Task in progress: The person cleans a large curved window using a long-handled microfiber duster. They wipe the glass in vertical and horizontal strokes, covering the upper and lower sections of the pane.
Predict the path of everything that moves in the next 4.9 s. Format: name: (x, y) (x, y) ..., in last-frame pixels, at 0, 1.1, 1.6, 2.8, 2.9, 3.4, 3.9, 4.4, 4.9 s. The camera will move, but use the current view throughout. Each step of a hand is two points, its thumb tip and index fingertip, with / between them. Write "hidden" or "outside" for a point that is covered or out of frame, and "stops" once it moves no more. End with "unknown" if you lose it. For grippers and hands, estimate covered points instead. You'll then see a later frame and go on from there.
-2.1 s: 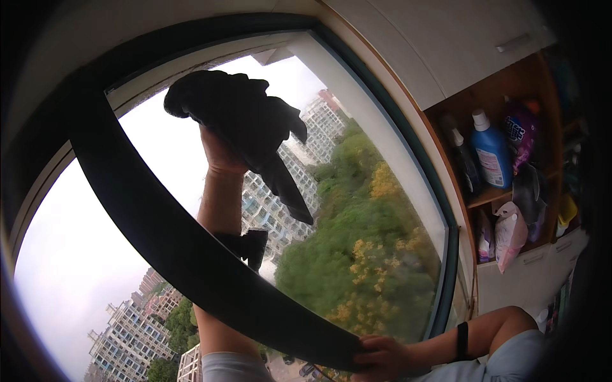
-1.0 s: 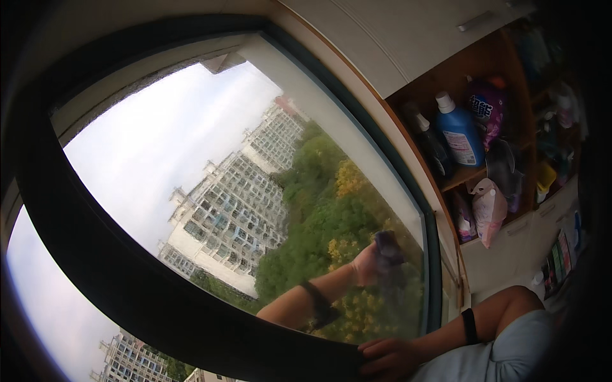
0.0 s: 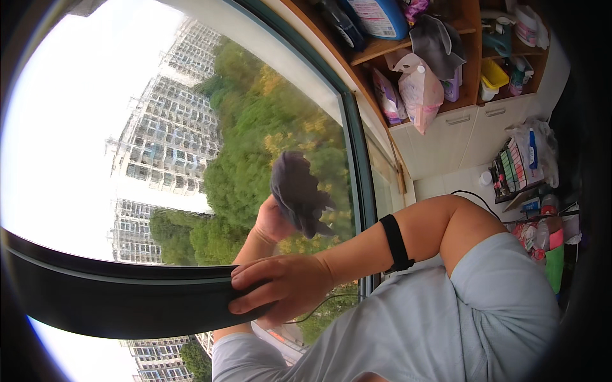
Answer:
dark purple microfiber cloth: (299, 191) (294, 320) (388, 292) (410, 258) (401, 262) (410, 222) (451, 165) (431, 171) (428, 207)
white long-handled flat mop: hidden hidden (405, 338) (400, 369) (385, 375) (347, 351) (409, 251) (438, 212) (397, 218)
left hand: (280, 188)/(301, 178) (273, 337)/(268, 311) (404, 310)/(406, 302) (411, 371)/(402, 372) (397, 374)/(387, 374) (357, 352)/(349, 333) (398, 262)/(399, 243) (425, 218)/(430, 209) (413, 208)/(426, 197)
right hand: (265, 318)/(266, 317) (294, 302)/(292, 313) (386, 285)/(373, 286) (405, 258)/(408, 255) (401, 255)/(402, 255) (423, 212)/(425, 204) (449, 136)/(444, 131) (440, 161)/(429, 148) (456, 191)/(463, 186)

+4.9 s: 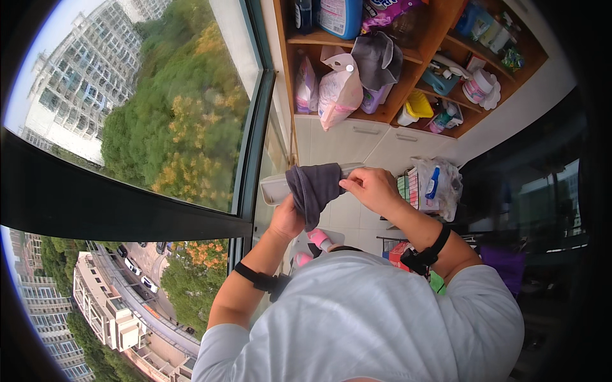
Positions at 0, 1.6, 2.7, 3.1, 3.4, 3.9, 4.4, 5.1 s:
dark purple microfiber cloth: (314, 189) (313, 188) (357, 189) (338, 176) (329, 157) (316, 184) (305, 165) (347, 166)
white long-handled flat mop: (279, 188) hidden hidden hidden (361, 213) (333, 220) (308, 225) hidden
left hand: (297, 188)/(313, 182) (270, 186)/(287, 177) (333, 206)/(313, 189) (314, 177)/(281, 173) (304, 163)/(273, 161) (294, 202)/(266, 206) (240, 227)/(241, 219) (340, 199)/(333, 167)
right hand: (346, 181)/(355, 179) (350, 159)/(370, 152) (369, 173)/(388, 163) (394, 125)/(394, 123) (334, 197)/(327, 182) (320, 212)/(304, 188) (317, 182)/(306, 157) (378, 178)/(356, 140)

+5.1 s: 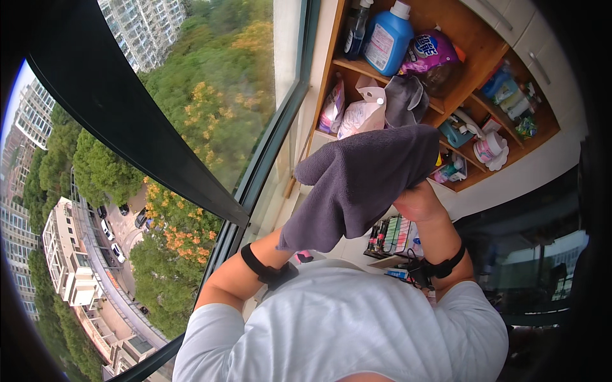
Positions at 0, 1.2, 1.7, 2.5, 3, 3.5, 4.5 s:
dark purple microfiber cloth: (363, 179) (343, 172) (378, 164) (417, 162) (350, 161) (337, 153) (341, 119)
white long-handled flat mop: hidden (300, 228) (305, 234) (315, 243) (329, 223) (325, 215) (306, 229)
left hand: (345, 210)/(347, 180) (320, 158)/(328, 148) (335, 179)/(340, 167) (347, 199)/(351, 195) (328, 194)/(339, 187) (326, 188)/(334, 182) (332, 159)/(336, 152)
right hand: (388, 194)/(377, 159) (394, 268)/(377, 250) (481, 153)/(424, 129) (315, 150)/(305, 141) (423, 149)/(429, 152) (436, 143)/(439, 140) (335, 207)/(327, 192)

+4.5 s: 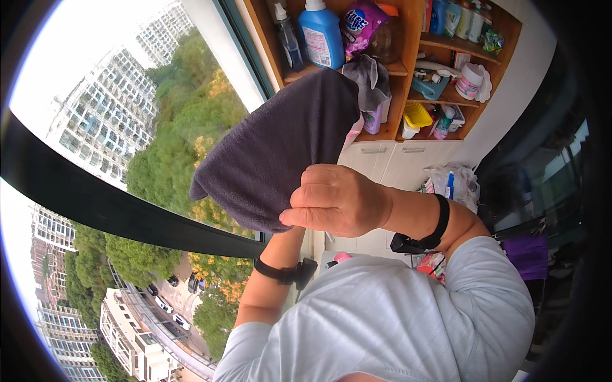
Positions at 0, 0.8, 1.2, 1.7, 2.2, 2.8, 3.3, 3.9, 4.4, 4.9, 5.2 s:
dark purple microfiber cloth: (277, 148) (273, 120) (263, 124) (258, 117) (277, 123) (280, 131) (335, 158) (296, 210) (315, 143) (314, 121) (320, 123)
white long-handled flat mop: (315, 244) (315, 200) (304, 202) (307, 210) (315, 214) (317, 214) (329, 231) (321, 238) (314, 243) (322, 222) (323, 233)
red rubber band: hidden hidden hidden (298, 152) (293, 172) (294, 183) hidden hidden hidden (331, 181) (337, 182)
left hand: (312, 173)/(314, 164) (272, 164)/(286, 150) (256, 162)/(278, 155) (250, 153)/(266, 147) (265, 164)/(280, 155) (266, 166)/(292, 167) (306, 184)/(334, 184) (271, 196)/(294, 181) (298, 164)/(318, 174) (321, 185)/(328, 169) (335, 186)/(329, 184)
right hand: (307, 222)/(290, 214) (292, 147)/(287, 145) (278, 146)/(277, 148) (315, 133)/(313, 147) (292, 157)/(286, 165) (353, 176)/(347, 167) (334, 158)/(309, 125) (317, 167)/(292, 148) (322, 185)/(316, 161) (323, 138)/(317, 126) (331, 144)/(320, 143)

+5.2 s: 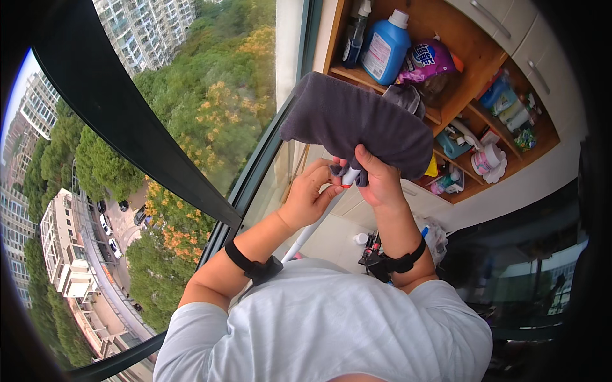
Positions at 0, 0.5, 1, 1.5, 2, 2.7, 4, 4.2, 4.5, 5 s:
dark purple microfiber cloth: (359, 124) (372, 131) (351, 151) (355, 153) (360, 138) (332, 147) (300, 121) (303, 119) (303, 118) (299, 109)
white long-handled flat mop: (311, 227) (330, 207) (316, 219) (322, 225) (327, 216) (325, 216) (318, 205) (317, 203) (311, 206) (310, 199)
red rubber band: (343, 185) (340, 194) (343, 189) (329, 185) (338, 179) (330, 179) (326, 155) (329, 155) (329, 157) (308, 132)
left hand: (339, 188)/(335, 183) (323, 198)/(324, 197) (341, 182)/(348, 181) (325, 165)/(319, 157) (325, 172)/(323, 154) (334, 175)/(336, 160) (312, 146)/(312, 134) (314, 143)/(313, 129) (313, 143)/(312, 127) (307, 138)/(309, 121)
right hand: (359, 148)/(348, 142) (365, 148)/(356, 143) (346, 167)/(338, 171) (353, 178)/(330, 173) (357, 157)/(340, 145) (338, 166)/(313, 160) (329, 163)/(328, 163) (336, 164)/(335, 164) (345, 177)/(345, 174) (322, 194)/(323, 172)

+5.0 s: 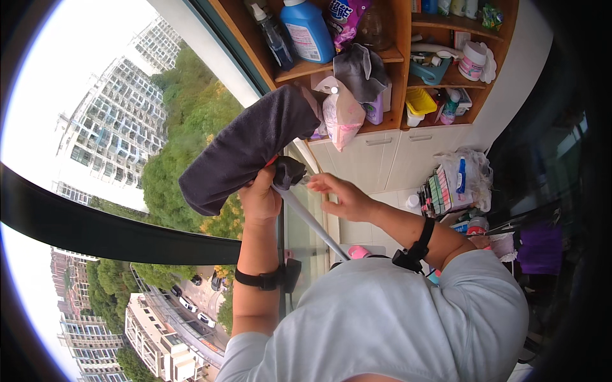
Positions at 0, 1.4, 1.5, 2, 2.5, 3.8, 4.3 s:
dark purple microfiber cloth: (251, 148) hidden hidden hidden hidden outside (162, 6)
white long-handled flat mop: (306, 216) (152, 346) (141, 344) (162, 337) (118, 329) (87, 44) (117, 65)
red rubber band: (271, 161) hidden hidden hidden hidden outside (157, 9)
left hand: (273, 167)/(265, 152) (191, 346)/(196, 339) (162, 342)/(169, 338) (53, 296)/(70, 304) (50, 268)/(64, 278) (86, 85)/(86, 60) (103, 109)/(99, 89)
right hand: (324, 200)/(315, 180) (190, 338)/(158, 334) (193, 304)/(175, 308) (190, 266)/(189, 270) (190, 268)/(195, 268) (202, 267)/(198, 264) (203, 273)/(194, 276)

